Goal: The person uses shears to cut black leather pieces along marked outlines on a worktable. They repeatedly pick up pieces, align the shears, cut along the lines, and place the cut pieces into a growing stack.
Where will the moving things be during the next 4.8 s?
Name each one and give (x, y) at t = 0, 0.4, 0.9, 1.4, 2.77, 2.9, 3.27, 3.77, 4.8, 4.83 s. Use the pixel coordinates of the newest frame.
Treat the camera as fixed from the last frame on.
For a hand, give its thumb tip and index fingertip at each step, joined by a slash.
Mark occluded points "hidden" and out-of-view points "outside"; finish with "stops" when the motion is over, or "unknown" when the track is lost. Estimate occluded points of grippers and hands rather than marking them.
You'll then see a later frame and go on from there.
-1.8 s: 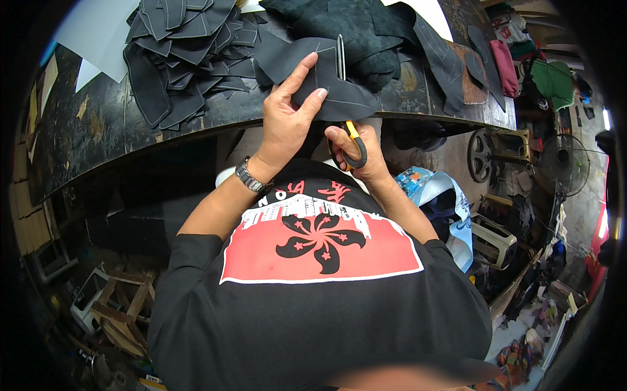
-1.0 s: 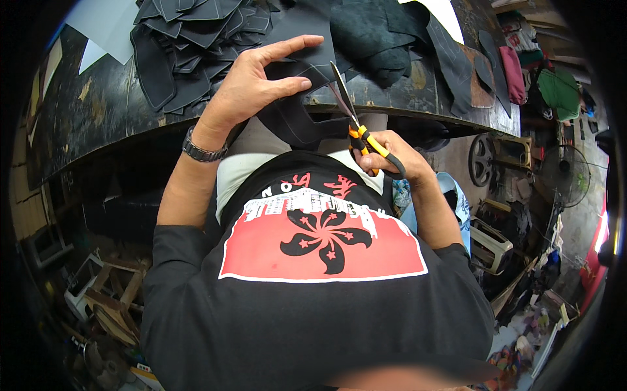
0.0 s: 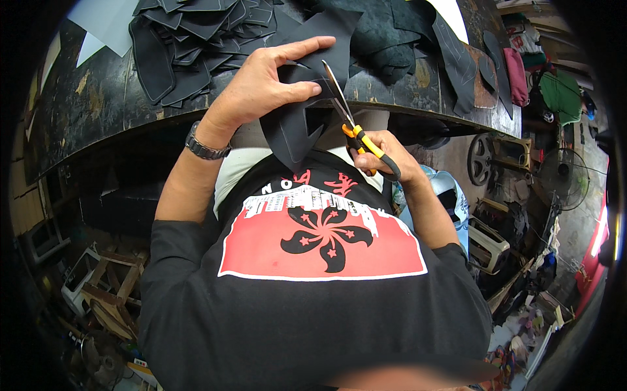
yellow and black shears: (353, 127) (352, 131) (350, 134) (349, 135) (351, 108) (349, 109) (342, 109) stops
small outlined black leather piece: (299, 83) (295, 80) (296, 83) (296, 75) (341, 18) (319, 17) (313, 24) (308, 36) (313, 40) (314, 39)
left hand: (316, 90)/(330, 44) (311, 86)/(325, 36) (314, 94)/(330, 41) (311, 88)/(328, 31) (348, 41)/(342, 3) (345, 50)/(341, 11) (333, 50)/(329, 20) (328, 50)/(330, 28) (328, 65)/(330, 38) (329, 65)/(330, 38)
right hand: (352, 163)/(356, 160) (346, 168)/(357, 165) (342, 169)/(355, 165) (340, 170)/(353, 169) (333, 135)/(336, 141) (332, 135)/(332, 138) (327, 134)/(327, 140) (326, 131)/(322, 144) stops

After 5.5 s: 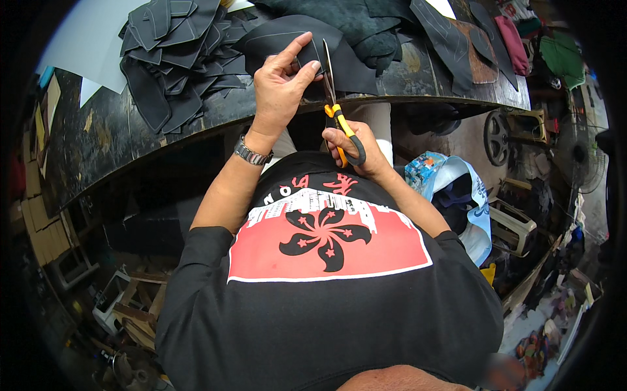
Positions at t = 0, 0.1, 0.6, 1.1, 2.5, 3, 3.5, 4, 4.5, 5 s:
yellow and black shears: (333, 107) (332, 108) (333, 105) (338, 103) (350, 101) (352, 101) (355, 105) (349, 118) stops
small outlined black leather piece: (290, 41) (288, 40) (288, 38) (294, 47) (305, 55) (305, 55) (302, 56) (295, 57) (297, 59) (301, 60)
left hand: (318, 66)/(310, 36) (317, 65)/(309, 34) (319, 67)/(310, 34) (325, 76)/(315, 39) (330, 87)/(324, 41) (327, 84)/(328, 44) (319, 87)/(321, 41) (320, 69)/(312, 31) (321, 76)/(311, 28) (325, 82)/(317, 30)
right hand: (322, 130)/(330, 141) (320, 131)/(330, 142) (322, 130)/(330, 141) (325, 127)/(333, 141) (338, 125)/(342, 139) (345, 127)/(348, 140) (349, 132)/(354, 144) (342, 145)/(350, 154) stops

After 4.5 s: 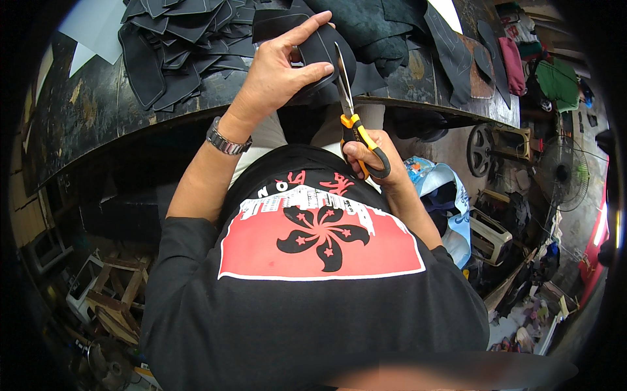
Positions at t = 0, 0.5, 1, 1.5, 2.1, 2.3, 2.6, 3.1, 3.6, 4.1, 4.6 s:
yellow and black shears: (350, 115) (350, 115) (352, 113) (353, 104) (355, 103) (360, 98) (360, 100) (364, 101) (365, 102) (363, 108) (365, 109)
small outlined black leather piece: (309, 49) (313, 51) (319, 58) (324, 57) (327, 57) (335, 64) (334, 63) (337, 68) stops
left hand: (331, 70)/(329, 20) (335, 77)/(334, 23) (335, 77)/(336, 32) (339, 85)/(336, 46) (336, 88)/(337, 46) (343, 96)/(345, 52) (341, 95)/(345, 49) (330, 98)/(347, 56) (328, 100)/(347, 59) (316, 92)/(343, 56) (317, 94)/(344, 59)
right hand: (340, 145)/(347, 153) (341, 142)/(348, 152) (340, 140)/(346, 151) (345, 127)/(345, 141) (343, 127)/(346, 140) (351, 118)/(349, 134) (349, 124)/(350, 141) (357, 125)/(351, 135) (355, 127)/(350, 135) (357, 137)/(352, 144) (355, 135)/(355, 144)

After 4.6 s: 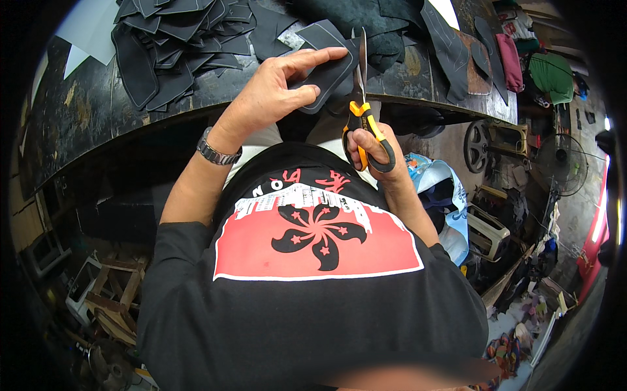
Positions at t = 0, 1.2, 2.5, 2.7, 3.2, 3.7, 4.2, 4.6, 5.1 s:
yellow and black shears: (361, 106) (364, 117) (363, 121) (362, 122) (363, 120) (386, 105) (438, 53) (428, 50) (427, 48)
small outlined black leather piece: (328, 65) (323, 72) (326, 91) (325, 92) (327, 100) (330, 88) (304, 39) (302, 36) outside
left hand: (312, 91)/(339, 56) (300, 95)/(331, 61) (300, 107)/(342, 82) (299, 108)/(342, 82) (302, 112)/(345, 89) (304, 105)/(341, 77) (299, 54)/(312, 21) (300, 54)/(311, 25) outside
right hand: (351, 132)/(351, 142) (358, 147)/(359, 152) (352, 149)/(355, 156) (351, 152)/(358, 159) (351, 147)/(356, 155) (365, 127)/(370, 140) (416, 45)/(414, 53) (401, 46)/(404, 51) (399, 47)/(402, 54)

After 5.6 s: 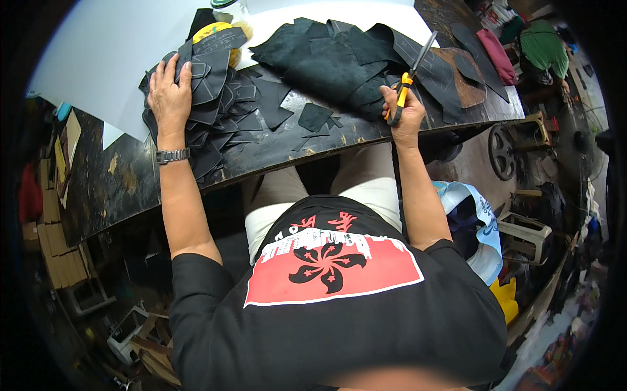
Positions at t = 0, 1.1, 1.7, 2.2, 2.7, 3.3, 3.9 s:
angular black leather scrap: (271, 102) (269, 92) (269, 93) (276, 96) (310, 123) (329, 152) hidden
small dark leather offcut: (315, 117) (315, 117) (313, 134) (311, 138) (323, 154) hidden hidden
left hand: (190, 65)/(175, 53) (319, 120)/(287, 86) (315, 125)/(296, 93) (309, 119)/(289, 88) (330, 140)/(324, 106) (326, 166)/(329, 148) (307, 172)/(290, 136)

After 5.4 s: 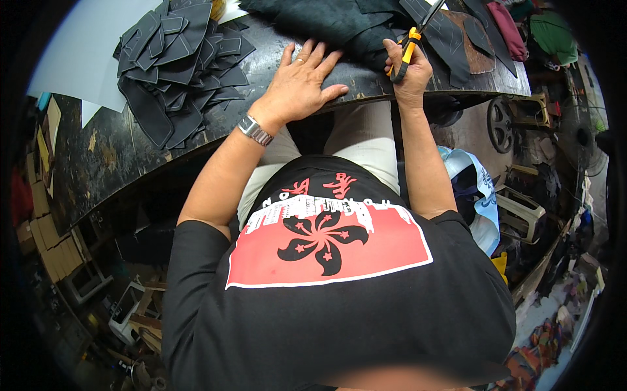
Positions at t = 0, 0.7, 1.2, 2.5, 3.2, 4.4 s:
dark green suede bundle: (331, 22) (343, 14) (340, 12) outside (327, 3) (345, 5)
long marked black leather sheet: (443, 37) (443, 37) (443, 37) (443, 37) (398, 8) outside
left hand: (342, 85)/(337, 50) (328, 46)/(314, 16) (336, 66)/(324, 31) (361, 5)/outside outside unknown

